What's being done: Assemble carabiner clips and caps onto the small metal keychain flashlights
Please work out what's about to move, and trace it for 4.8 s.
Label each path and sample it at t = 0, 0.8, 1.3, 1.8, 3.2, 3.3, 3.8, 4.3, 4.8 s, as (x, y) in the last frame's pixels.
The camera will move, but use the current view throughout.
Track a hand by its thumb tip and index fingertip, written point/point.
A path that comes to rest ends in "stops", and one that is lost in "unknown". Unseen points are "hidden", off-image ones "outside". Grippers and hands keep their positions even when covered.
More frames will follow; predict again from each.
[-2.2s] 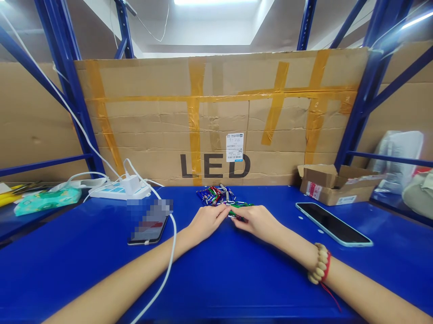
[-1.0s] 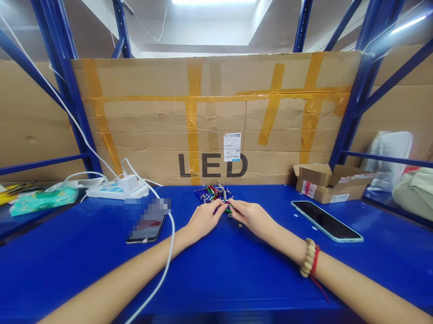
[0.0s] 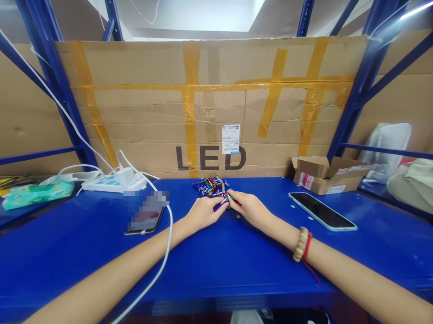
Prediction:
left hand: (226, 203)/(226, 206) (226, 203)/(229, 196) (226, 204)/(230, 197) (227, 201)/(227, 196) (230, 208)/(231, 203) (229, 208)/(230, 205) (228, 204)/(230, 202) (219, 195)/(223, 194) (202, 194)/(200, 193)
right hand: (228, 200)/(225, 199) (229, 192)/(225, 196) (231, 193)/(224, 191) (235, 186)/(233, 198) (240, 183)/(236, 183) (239, 185)/(235, 186) (236, 193)/(233, 195) (240, 198)/(234, 196) (239, 199)/(233, 198)

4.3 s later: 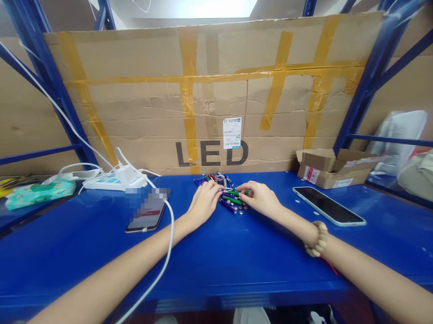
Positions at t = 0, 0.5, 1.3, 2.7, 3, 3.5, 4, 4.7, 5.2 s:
left hand: (220, 191)/(224, 190) (203, 190)/(201, 189) (193, 190)/(200, 187) (225, 196)/(222, 195) (225, 194)/(223, 194) (222, 190)/(221, 198) (221, 189)/(218, 198) (225, 194)/(224, 201) (223, 194)/(223, 199)
right hand: (242, 194)/(236, 192) (242, 195)/(235, 194) (241, 196)/(234, 196) (226, 203)/(226, 199) (230, 197)/(227, 197) (234, 184)/(235, 197) (230, 190)/(231, 200) (228, 198)/(224, 199) (227, 199)/(223, 190)

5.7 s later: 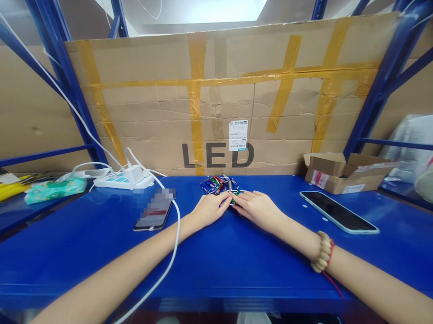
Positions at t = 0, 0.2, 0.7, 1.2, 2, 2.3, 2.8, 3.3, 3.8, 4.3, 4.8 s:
right hand: (234, 205)/(231, 198) (234, 206)/(234, 203) (233, 204)/(232, 208) (235, 206)/(228, 200) (236, 206)/(232, 201) (237, 208)/(239, 209) (236, 204)/(239, 209) (238, 196)/(240, 200) (240, 194)/(240, 196) (244, 189)/(243, 191) (253, 193)/(259, 198)

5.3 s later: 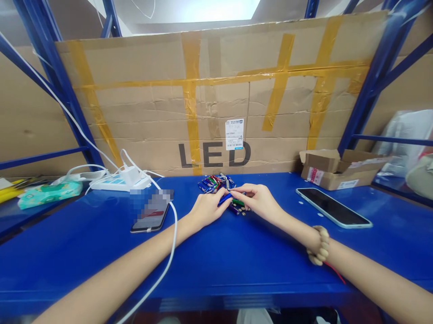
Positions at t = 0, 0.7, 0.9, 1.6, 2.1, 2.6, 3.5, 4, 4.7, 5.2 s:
blue metal keychain flashlight: (225, 198) (227, 195) (228, 197) (227, 200) (233, 212) (234, 215) (227, 210) stops
left hand: (230, 199)/(228, 196) (230, 198)/(230, 193) (229, 200)/(229, 196) (230, 199)/(238, 198) (238, 213)/(237, 208) (236, 214)/(241, 208) (211, 194)/(208, 193) (207, 186)/(207, 188) (231, 194)/(232, 192) (240, 203)/(235, 194)
right hand: (232, 192)/(229, 194) (242, 182)/(238, 184) (238, 191)/(235, 192) (240, 195)/(237, 197) (247, 194)/(241, 192) (245, 196)/(238, 195) (241, 197)/(234, 198) (241, 197)/(235, 197) (228, 200)/(230, 205) (236, 184)/(232, 188)

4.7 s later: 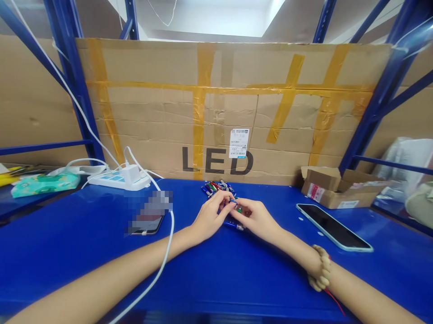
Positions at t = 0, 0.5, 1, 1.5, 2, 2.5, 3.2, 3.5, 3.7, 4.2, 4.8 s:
small metal carabiner clip: hidden (244, 197) (255, 185) (247, 185) (232, 198) (233, 196) (232, 199) stops
left hand: (233, 203)/(233, 201) (240, 214)/(235, 203) (235, 233)/(236, 227) (235, 220)/(234, 211) (234, 207)/(233, 203) (227, 201)/(229, 194) (229, 200)/(229, 202) (232, 204)/(232, 205) (236, 208)/(233, 202) (229, 200)/(232, 197) (229, 201)/(225, 202)
right hand: (229, 209)/(230, 214) (238, 194)/(233, 196) (264, 181)/(256, 176) (250, 186)/(248, 178) (237, 202)/(231, 199) (237, 198)/(232, 197) (233, 202)/(231, 203) (239, 195)/(239, 197) (238, 196)/(238, 198) (234, 200)/(235, 199) (233, 203)/(234, 202)

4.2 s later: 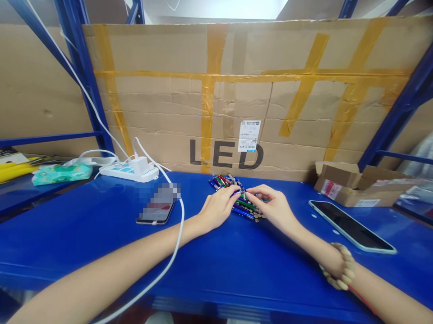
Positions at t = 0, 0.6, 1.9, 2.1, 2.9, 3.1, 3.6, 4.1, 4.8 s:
blue metal keychain flashlight: (235, 194) (231, 196) (228, 199) (229, 199) (230, 197) (230, 197) (230, 203) (232, 203) (232, 198)
left hand: (239, 193)/(242, 191) (239, 195)/(235, 195) (239, 195)/(236, 200) (237, 195)/(234, 197) (237, 194)/(236, 206) (238, 192)/(234, 204) (240, 199)/(240, 207) (241, 201)/(241, 207) (241, 197)/(241, 202)
right hand: (245, 194)/(245, 193) (243, 197)/(244, 196) (244, 203)/(237, 194) (242, 202)/(237, 194) (246, 196)/(237, 193) (244, 199)/(236, 194) (243, 208)/(245, 210) (242, 208)/(247, 217) (245, 199)/(249, 210)

